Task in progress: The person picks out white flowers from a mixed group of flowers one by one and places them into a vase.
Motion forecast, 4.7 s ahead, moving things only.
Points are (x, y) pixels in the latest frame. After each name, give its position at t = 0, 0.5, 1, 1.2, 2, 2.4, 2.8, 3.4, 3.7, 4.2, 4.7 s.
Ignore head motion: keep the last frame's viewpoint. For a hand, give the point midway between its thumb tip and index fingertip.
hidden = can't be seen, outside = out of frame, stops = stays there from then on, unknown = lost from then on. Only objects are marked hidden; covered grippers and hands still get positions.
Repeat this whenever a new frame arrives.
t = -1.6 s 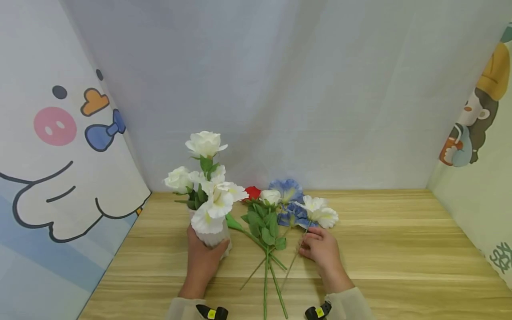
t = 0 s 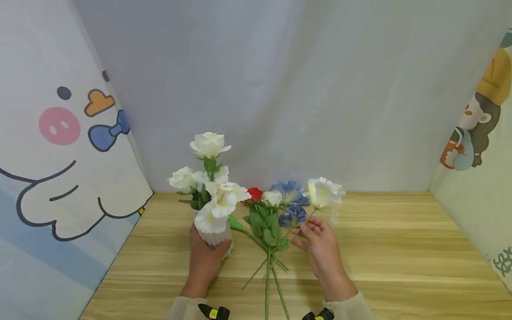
white iris flower: (321, 197) (320, 190) (309, 181) (305, 176) (311, 165) (310, 159) (311, 151) (296, 143) (286, 144) (303, 135) (290, 142)
right hand: (297, 218) (294, 212) (280, 205) (276, 202) (271, 187) (271, 180) (270, 172) (259, 167) (251, 171) (264, 161) (255, 168)

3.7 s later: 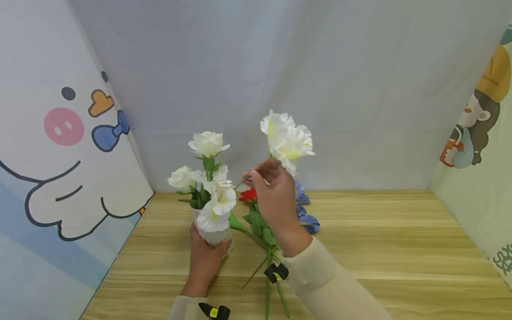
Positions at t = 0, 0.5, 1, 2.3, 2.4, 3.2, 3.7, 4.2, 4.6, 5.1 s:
white iris flower: (284, 143) (300, 134) (287, 141) (252, 161) (250, 160) (237, 164) (229, 168) (220, 182) stops
right hand: (250, 170) (262, 160) (253, 167) (223, 188) (222, 188) (224, 181) (220, 178) (219, 192) (234, 204) (251, 212)

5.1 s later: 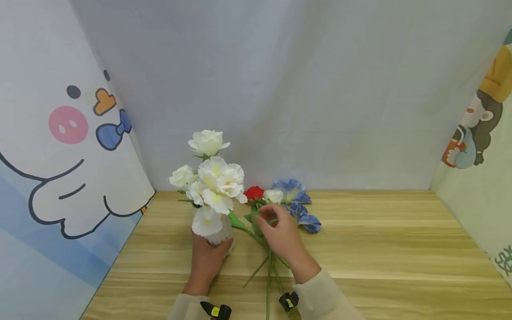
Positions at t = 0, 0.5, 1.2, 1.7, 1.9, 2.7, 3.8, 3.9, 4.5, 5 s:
white rose with leafy stem: (274, 198) (274, 198) (272, 220) (273, 220) (269, 220) (273, 216) (287, 193) (289, 191) (304, 183) (321, 179)
right hand: (253, 211) (266, 225) (265, 243) (269, 248) (268, 245) (269, 236) (270, 225) (269, 224) (270, 208) (273, 195)

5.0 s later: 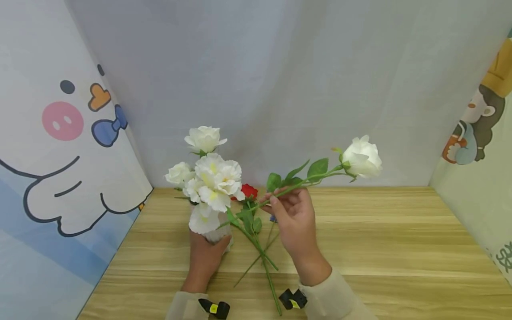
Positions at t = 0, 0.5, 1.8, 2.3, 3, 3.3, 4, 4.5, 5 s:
white rose with leafy stem: (317, 178) (322, 174) (299, 163) (284, 154) (284, 161) (277, 156) (256, 151) (251, 146) (261, 151)
right hand: (271, 193) (271, 184) (246, 178) (237, 175) (236, 181) (235, 178) (224, 179) (221, 177) (229, 176)

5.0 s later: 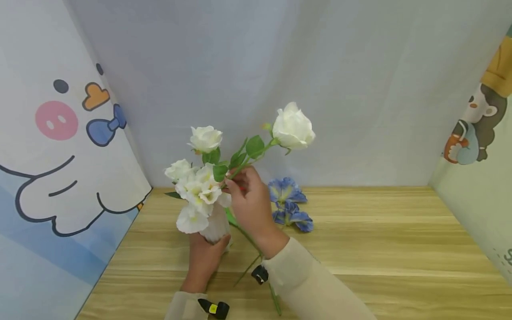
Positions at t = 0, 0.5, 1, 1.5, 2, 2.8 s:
white rose with leafy stem: (260, 150) (244, 141) (226, 156) (236, 156) (236, 155) (224, 170)
right hand: (227, 176) (218, 174) (212, 187) (217, 186) (220, 176) (213, 192)

